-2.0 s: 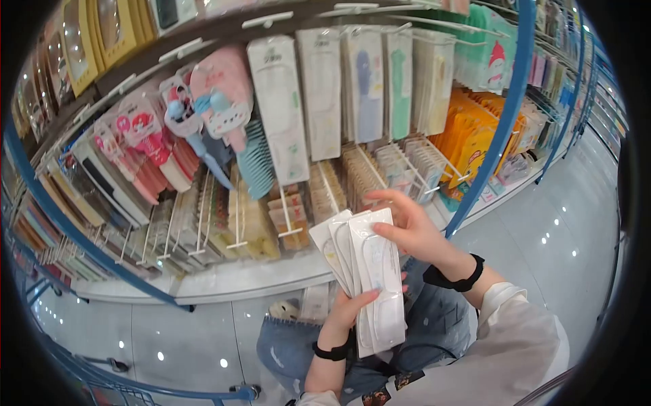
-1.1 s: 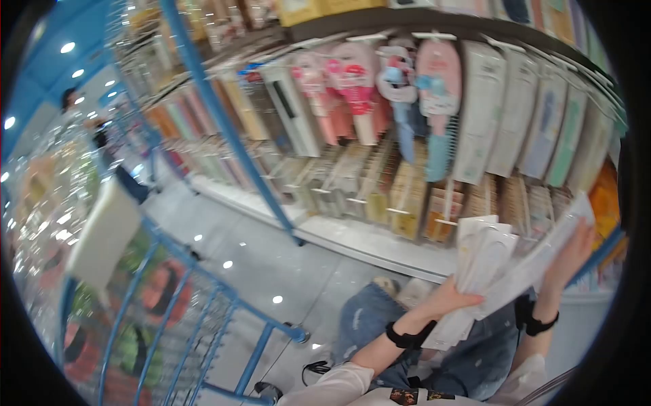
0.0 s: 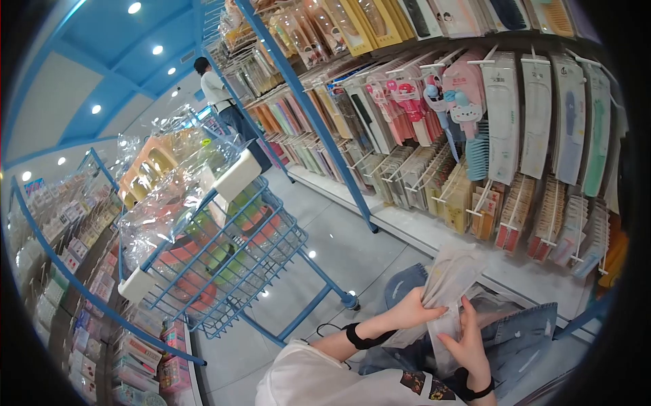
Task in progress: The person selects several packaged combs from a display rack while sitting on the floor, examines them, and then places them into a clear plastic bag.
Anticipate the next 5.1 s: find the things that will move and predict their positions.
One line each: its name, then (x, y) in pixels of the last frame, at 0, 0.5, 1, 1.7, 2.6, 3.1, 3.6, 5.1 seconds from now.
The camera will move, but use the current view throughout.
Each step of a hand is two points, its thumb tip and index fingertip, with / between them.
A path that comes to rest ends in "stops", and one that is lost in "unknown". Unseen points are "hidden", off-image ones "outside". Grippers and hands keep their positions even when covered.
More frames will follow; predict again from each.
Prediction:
white comb in white packet: (446, 325) (503, 271) (555, 187) (540, 153) (483, 272) (491, 200) (529, 146) (533, 151)
white comb in white packet: (448, 282) (406, 283) stops
left hand: (444, 311)/(448, 293) (399, 258)/(420, 263) (393, 268)/(415, 271) stops
right hand: (440, 338)/(464, 299) (526, 251)/(539, 220) (566, 129)/(568, 113) (534, 81)/(537, 68) (502, 197)/(497, 200) (515, 169)/(509, 160) (539, 89)/(545, 81) (545, 87)/(545, 72)

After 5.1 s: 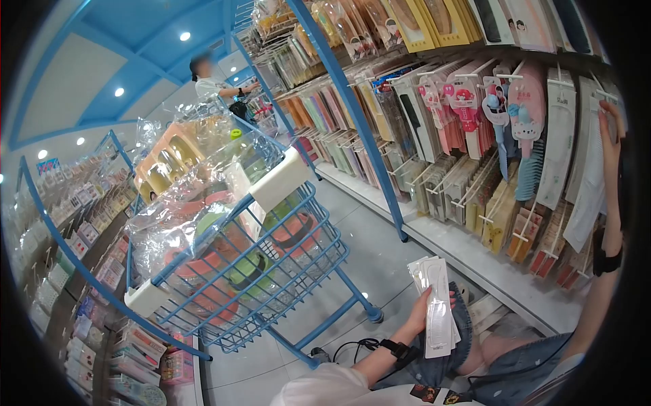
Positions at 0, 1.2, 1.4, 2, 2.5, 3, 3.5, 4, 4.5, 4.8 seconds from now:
white comb in white packet: (590, 183) (586, 143) stops
white comb in white packet: (437, 308) (440, 309) (452, 311) (469, 324) (473, 320) (500, 305) (508, 297) (490, 291) (482, 281) (466, 311)
white comb in white packet: hidden hidden hidden (456, 295) (463, 294) (467, 309) (453, 316) (432, 300) (418, 296) (417, 290)
left hand: (430, 287)/(449, 290) (438, 290)/(446, 289) (447, 296)/(448, 289) (465, 319)/(462, 305) (468, 322)/(467, 311) (465, 339)/(468, 316) (457, 332)/(461, 315) (431, 297)/(435, 292) (420, 294)/(424, 285) (423, 290)/(423, 284)
right hand: (603, 117)/(604, 101) (509, 322)/(513, 289) (474, 314)/(488, 273) (488, 286)/(491, 278) (499, 278)/(501, 277) (545, 259)/(544, 264) (552, 260)/(557, 249) (536, 265)/(544, 241) (529, 271)/(532, 249) (498, 314)/(492, 297)

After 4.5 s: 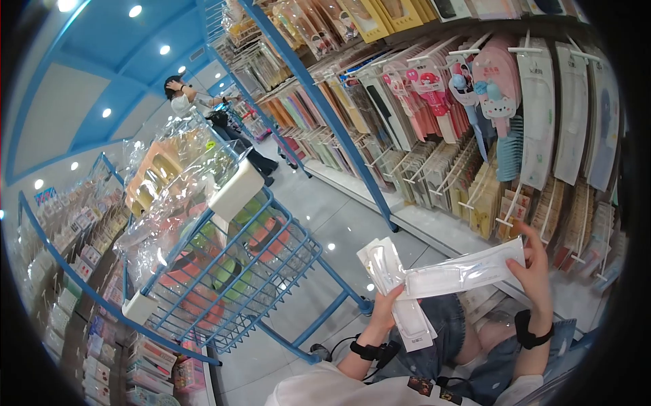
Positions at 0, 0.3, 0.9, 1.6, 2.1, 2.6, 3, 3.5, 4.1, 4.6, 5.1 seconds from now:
white comb in white packet: (463, 272) (448, 306) (462, 325) (460, 304) (541, 246) (575, 166) (572, 153) (577, 151) (573, 116) stops
white comb in white packet: (400, 289) (401, 283) (434, 285) (431, 295) (432, 298) (433, 299) (433, 299) (434, 299) (432, 299) (469, 303) (506, 274)
left hand: (401, 288)/(407, 277) (406, 282)/(408, 276) (440, 284)/(440, 282) (430, 275)/(438, 281) (430, 276)/(443, 286) (429, 276)/(442, 285) (429, 275)/(441, 284) (429, 277)/(440, 283) (428, 280)/(442, 285) (463, 298)/(464, 280) (458, 306)/(460, 287)
right hand: (512, 260)/(514, 236) (483, 307)/(477, 288) (451, 292)/(448, 272) (481, 275)/(480, 259) (571, 195)/(577, 180) (598, 100)/(601, 81) (589, 86)/(591, 67) (589, 89)/(589, 72) (586, 109)/(585, 74) (492, 271)/(505, 241) (541, 242)/(553, 222)

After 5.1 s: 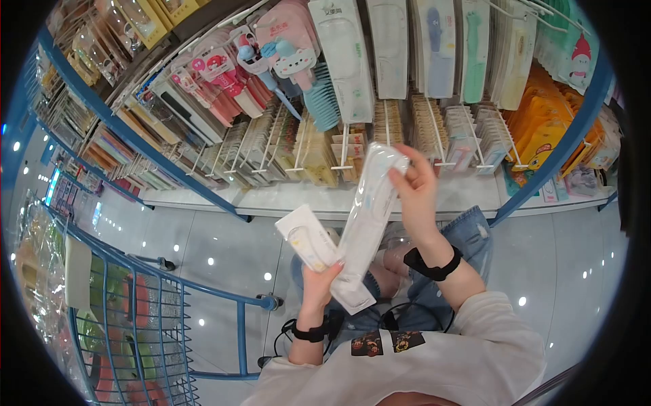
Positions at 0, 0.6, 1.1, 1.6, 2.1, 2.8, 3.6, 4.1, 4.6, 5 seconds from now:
white comb in white packet: (368, 215) (364, 243) (376, 207) (398, 77) (396, 76) (390, 42) stops
white comb packet with yellow print: (320, 256) (296, 248) (306, 263) (319, 267) (319, 267) (321, 265) (396, 103) (356, 170) (324, 199) (314, 258)
left hand: (341, 263)/(332, 245) (318, 251)/(307, 239) (294, 250)/(307, 246) (307, 253)/(322, 252) (309, 254)/(323, 253) (313, 257)/(327, 251) (321, 259)/(335, 256) (342, 269)/(349, 254) (275, 265)/(303, 257) (263, 278)/(283, 279)
right hand: (390, 170)/(395, 146) (350, 254)/(339, 225) (404, 162)/(397, 138) (405, 0)/outside (394, 3)/outside (339, 167)/(336, 122) (410, 26)/(415, 0) (364, 108)/(377, 82) (363, 152)/(370, 126) (323, 272)/(301, 237)

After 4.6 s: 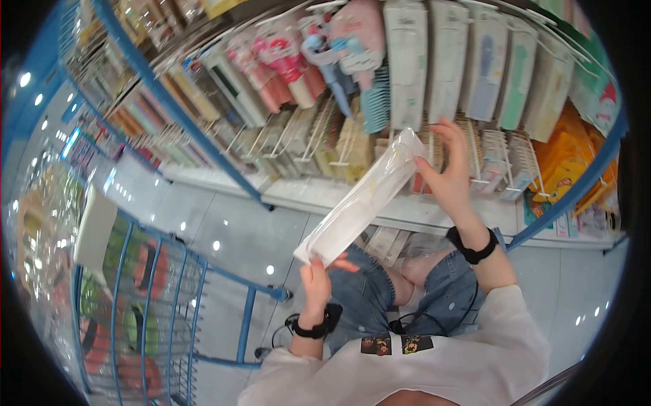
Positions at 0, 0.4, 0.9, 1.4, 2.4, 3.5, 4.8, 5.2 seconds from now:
white comb packet with yellow print: (361, 198) (342, 255) (367, 257) (419, 238) (453, 103) (449, 63) stops
left hand: (313, 253)/(339, 250) (302, 264)/(318, 269) (364, 268)/(353, 237) (412, 293)/(405, 256) (362, 265)/(365, 261) (362, 266)/(366, 261) (358, 261)/(362, 257) (357, 261)/(362, 256)
right hand: (419, 156)/(430, 133) (365, 264)/(350, 227) (362, 279)/(373, 235) (412, 268)/(447, 215) (475, 35)/(476, 22) (400, 279)/(393, 251) (387, 263)/(377, 248) (387, 252)/(379, 244)

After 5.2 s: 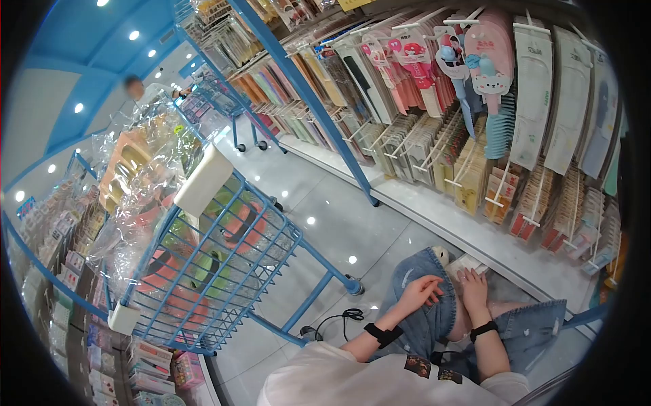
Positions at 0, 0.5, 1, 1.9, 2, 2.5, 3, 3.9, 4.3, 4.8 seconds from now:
bundle of packaged white combs: (466, 268) (470, 275) (483, 299) (468, 298) (471, 295) (471, 295) (471, 293) (478, 293) (489, 290) (522, 299)
left hand: (436, 283)/(442, 280) (434, 282)/(441, 279) (454, 298)/(463, 265) (461, 300)/(469, 283) (461, 301)/(468, 283) (464, 300)/(471, 282) (465, 299)/(471, 281) (464, 298)/(475, 280) (474, 289)/(484, 276) (465, 288)/(478, 274)
right hand: (465, 284)/(461, 274) (475, 290)/(470, 281) (504, 295)/(500, 290) (488, 310)/(491, 303) (485, 312)/(491, 303) (486, 310)/(492, 304) (485, 312)/(487, 305) (492, 307)/(491, 305) (505, 305)/(506, 302) (584, 330)/(581, 322)

